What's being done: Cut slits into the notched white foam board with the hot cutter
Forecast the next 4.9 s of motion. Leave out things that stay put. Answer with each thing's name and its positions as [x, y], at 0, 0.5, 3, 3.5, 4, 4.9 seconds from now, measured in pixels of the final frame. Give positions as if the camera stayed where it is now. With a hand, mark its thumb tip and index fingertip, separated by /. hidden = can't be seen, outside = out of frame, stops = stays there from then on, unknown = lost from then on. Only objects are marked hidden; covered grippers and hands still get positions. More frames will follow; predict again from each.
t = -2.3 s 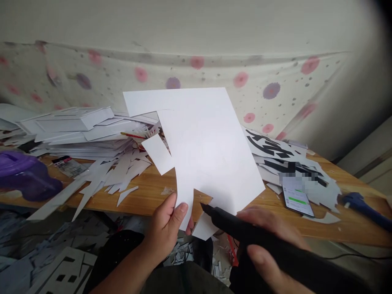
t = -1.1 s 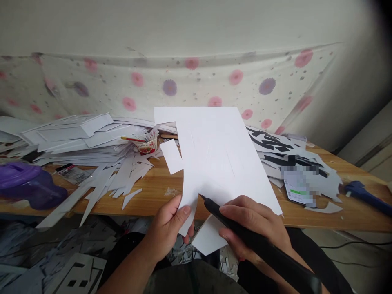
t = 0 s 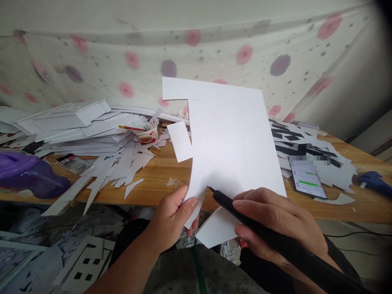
notched white foam board: [229, 149] [226, 151] [199, 120] [205, 125] [205, 139] [209, 143]
black handheld cutter: [273, 238] [263, 248] [224, 228] [227, 222] [261, 247] [237, 239]
left hand: [197, 196]/[196, 209] [194, 197]/[194, 207] [202, 198]/[199, 193] [206, 192]/[199, 195] [201, 194]/[199, 192] [200, 196]/[200, 199]
right hand: [239, 229]/[232, 210] [237, 238]/[228, 221] [223, 235]/[222, 228] [229, 226]/[226, 219] [250, 238]/[242, 227] [228, 232]/[225, 223]

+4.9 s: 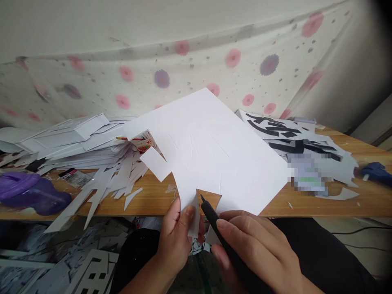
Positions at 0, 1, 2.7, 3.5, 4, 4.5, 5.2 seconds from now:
notched white foam board: [202, 149] [217, 160] [208, 171] [236, 182] hidden hidden [209, 183]
black handheld cutter: [228, 247] [305, 171] [273, 181] [324, 194] hidden hidden [248, 174]
left hand: [195, 203]/[197, 205] [193, 210]/[196, 219] [187, 204]/[188, 212] [194, 234]/[200, 230] [191, 203]/[183, 180] [222, 268]/[229, 217] [177, 226]/[179, 213]
right hand: [219, 240]/[215, 231] [284, 162]/[294, 145] [251, 175]/[255, 167] [280, 178]/[287, 170] unknown

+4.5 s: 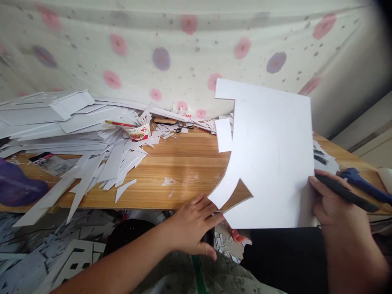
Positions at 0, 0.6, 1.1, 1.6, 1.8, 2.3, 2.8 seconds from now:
notched white foam board: hidden [210, 178] [205, 169] [211, 168] [211, 168] [210, 165] [208, 171]
black handheld cutter: hidden [249, 172] [247, 191] [273, 185] [273, 180] [268, 181] [252, 199]
left hand: [220, 261]/[229, 213] [175, 221]/[177, 208] [180, 203]/[185, 196] [197, 182]/[208, 169] [198, 185]/[209, 170] [198, 176]/[203, 163] [180, 146]/[178, 143]

